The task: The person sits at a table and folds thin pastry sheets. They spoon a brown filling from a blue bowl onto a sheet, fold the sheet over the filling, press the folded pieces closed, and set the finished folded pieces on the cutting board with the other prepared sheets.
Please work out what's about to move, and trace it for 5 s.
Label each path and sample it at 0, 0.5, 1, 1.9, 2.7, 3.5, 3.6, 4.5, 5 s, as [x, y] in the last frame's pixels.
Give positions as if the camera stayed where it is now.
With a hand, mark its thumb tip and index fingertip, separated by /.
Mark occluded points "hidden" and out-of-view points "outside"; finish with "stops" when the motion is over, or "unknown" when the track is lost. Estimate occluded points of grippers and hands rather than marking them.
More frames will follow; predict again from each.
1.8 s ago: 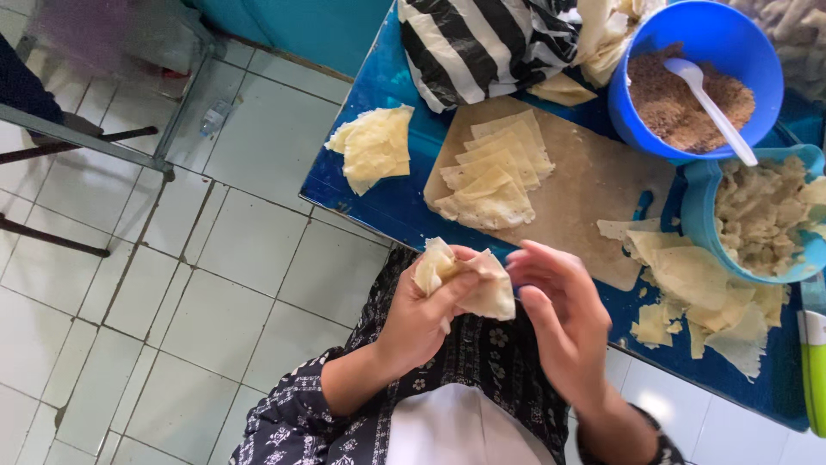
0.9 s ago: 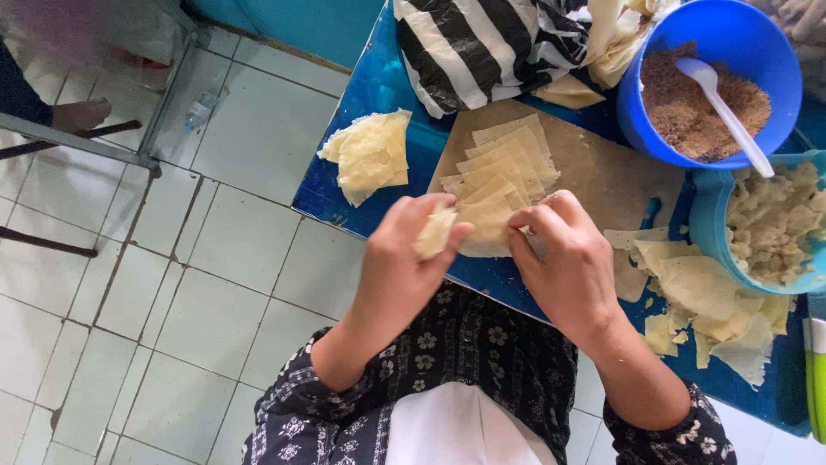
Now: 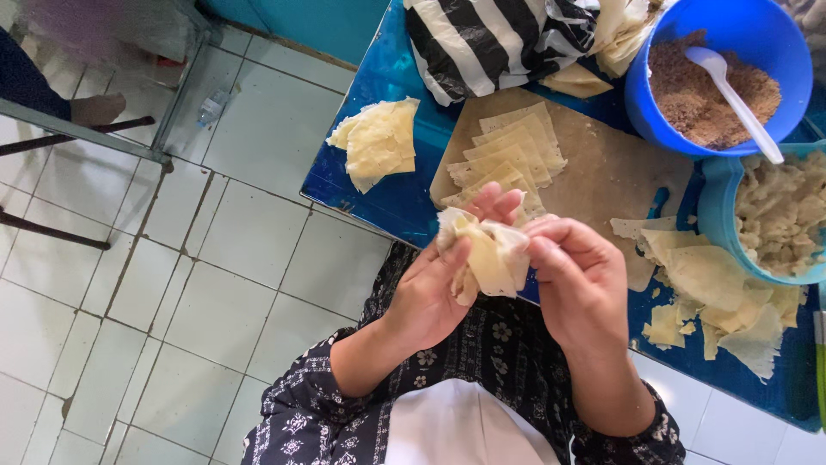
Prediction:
crumpled bunch of pale pastry sheets: [475, 256] [449, 258] [442, 258] [434, 258] [497, 243] [693, 261] [668, 265] [629, 240] [589, 238]
thin pale pastry sheet: [511, 251] [498, 239] [496, 251] hidden hidden [491, 225] stops
left hand: [459, 238]/[488, 195] [466, 249]/[479, 231] [478, 259]/[477, 246] [400, 242]/[458, 195] [536, 265]/[531, 230] [663, 257]/[692, 246] [645, 257]/[672, 247] [618, 210]/[646, 182] [586, 246]/[591, 226]
right hand: [539, 243]/[530, 237] [489, 286]/[486, 268] [513, 254]/[518, 243] [460, 264]/[473, 250] [621, 292]/[655, 282] [686, 321]/[733, 296] [722, 298]/[778, 273] [611, 259]/[627, 248] [650, 247]/[639, 219]

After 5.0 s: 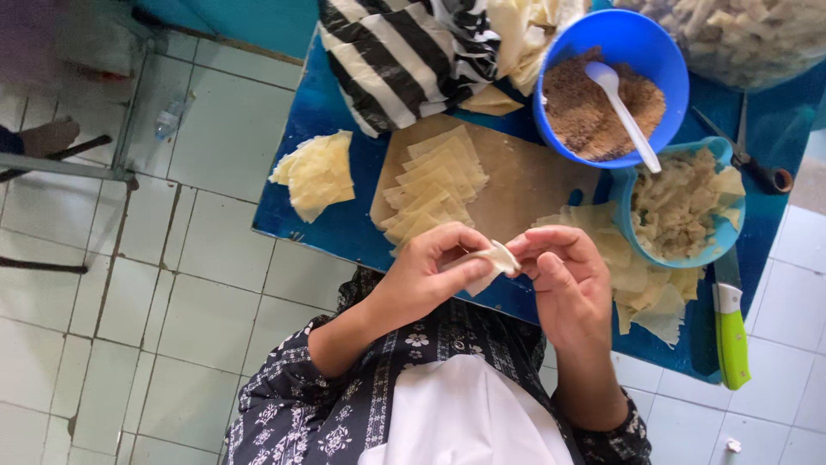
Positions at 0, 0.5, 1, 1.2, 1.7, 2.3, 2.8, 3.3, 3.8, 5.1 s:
crumpled bunch of pale pastry sheets: [490, 262] [568, 240] hidden hidden hidden hidden hidden hidden hidden hidden
stack of yellow pastry sheets: [316, 173] [316, 173] [323, 165] [322, 166] [369, 195] [595, 248] [564, 268] [547, 252] [536, 258] [514, 270]
left hand: [487, 270]/[493, 251] [453, 259]/[453, 232] [317, 191]/[293, 160] [322, 201]/[295, 157] [345, 203]/[349, 177] [569, 234]/[609, 248] [578, 263]/[591, 260] [545, 254]/[564, 240] [542, 256]/[564, 230] [519, 259]/[525, 252]
right hand: [538, 266]/[529, 243] [590, 261]/[604, 248] [516, 235]/[522, 217] [487, 231]/[486, 208] [520, 263]/[517, 238] [612, 285]/[637, 263] [653, 275]/[651, 265] [606, 277]/[627, 258] [639, 251]/[656, 245] [643, 260]/[652, 260]

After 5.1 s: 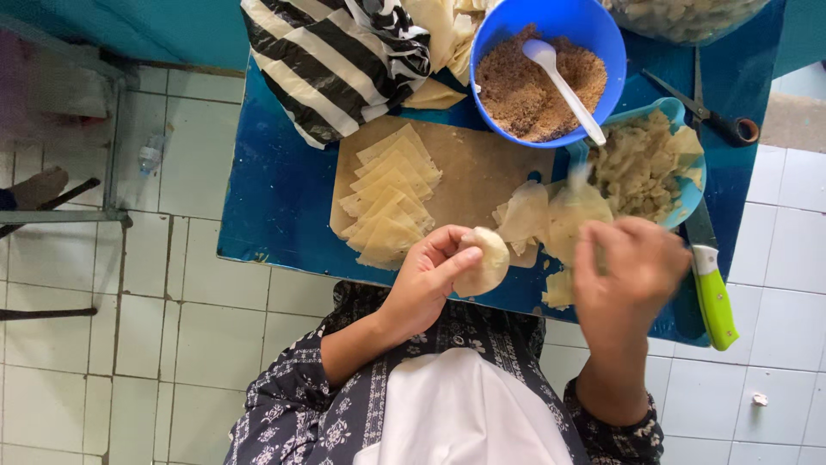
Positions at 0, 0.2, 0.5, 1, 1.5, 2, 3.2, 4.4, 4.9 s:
triangular pastry sheet: hidden hidden [435, 299] [384, 256] stops
left hand: [471, 251]/[478, 243] [463, 271]/[465, 255] [411, 312]/[405, 290] [348, 263]/[334, 253] [337, 253]/[312, 228] [318, 220]/[289, 201] [318, 223]/[288, 203] [327, 261]/[326, 242] [327, 260]/[326, 239]
right hand: [592, 237]/[600, 236] [521, 276]/[519, 263] [434, 300]/[434, 289] [370, 245]/[365, 229] [663, 220]/[648, 181] [655, 186]/[642, 172] [712, 211]/[681, 201] [397, 241]/[357, 228] [419, 226]/[366, 203]

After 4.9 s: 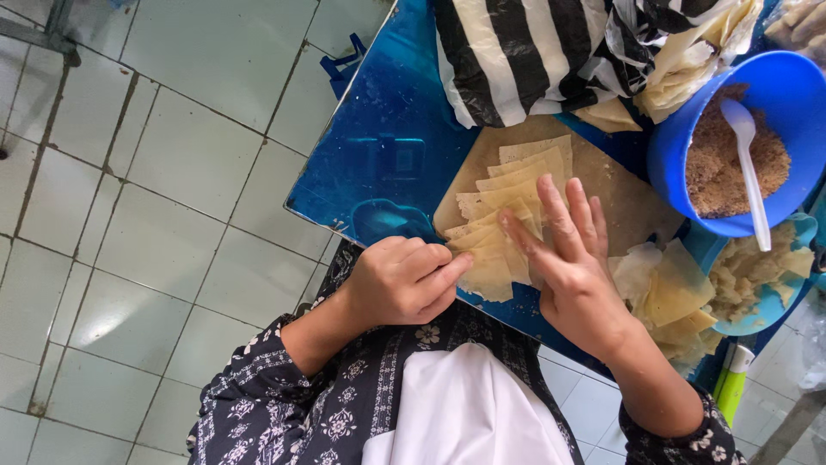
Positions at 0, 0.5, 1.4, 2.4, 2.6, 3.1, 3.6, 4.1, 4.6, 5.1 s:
left hand: [449, 275]/[466, 257] [448, 275]/[465, 257] [449, 273]/[466, 254] [474, 269]/[507, 262] [475, 270]/[508, 263] [461, 275]/[486, 258] [453, 268]/[474, 248] stops
right hand: [551, 265]/[509, 221] [563, 245]/[505, 225] [576, 240]/[519, 206] [759, 343]/[736, 314] [785, 352]/[760, 333] [604, 259]/[564, 211] [579, 221]/[547, 182] [582, 218]/[549, 152] [589, 206]/[561, 153] [594, 196]/[589, 133]

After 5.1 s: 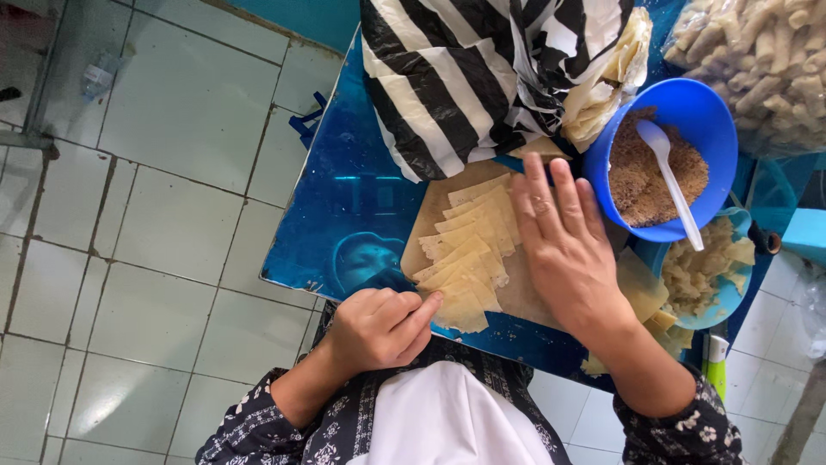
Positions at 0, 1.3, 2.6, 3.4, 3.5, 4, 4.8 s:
right hand: [534, 229]/[517, 177] [528, 237]/[503, 181] [508, 196]/[507, 186] [531, 235]/[501, 190] [533, 230]/[509, 185] [525, 229]/[499, 181] [506, 250]/[482, 211]

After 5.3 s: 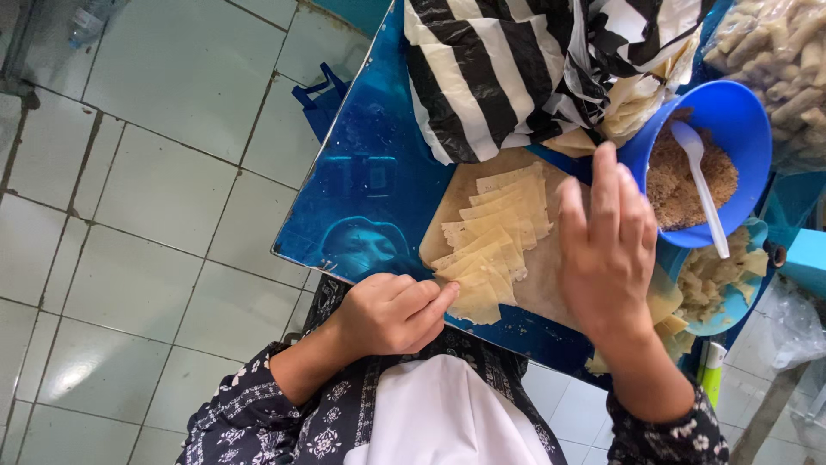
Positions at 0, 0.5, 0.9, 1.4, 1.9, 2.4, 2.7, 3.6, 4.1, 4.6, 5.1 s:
white plastic spoon: [701, 185] [701, 185] [701, 185] [701, 185] [701, 185] [701, 185] [701, 185] [701, 185] [700, 175] [718, 158] [713, 164]
triangular pastry sheet: [476, 298] [476, 298] [476, 298] [476, 298] [476, 298] [476, 298] [475, 302] [578, 303] [601, 311] stops
pile of torn pastry scraps: [666, 310] [666, 310] [666, 310] [666, 310] [698, 387] [692, 353] stops
left hand: [437, 303]/[453, 283] [440, 307]/[455, 288] [451, 325]/[473, 306] [479, 353]/[505, 343] [474, 331]/[494, 313] [483, 308]/[478, 295] [487, 303]/[472, 287] [580, 335]/[572, 324] [600, 325]/[597, 326] [592, 322]/[588, 306] [600, 325]/[594, 319]
right hand: [561, 213]/[557, 179] [509, 289]/[489, 263] [666, 350]/[653, 317] [724, 395]/[731, 359] [643, 372]/[650, 353] [600, 383]/[617, 381] [536, 394]/[512, 385] [648, 346]/[665, 321] [794, 283]/[819, 258] outside outside

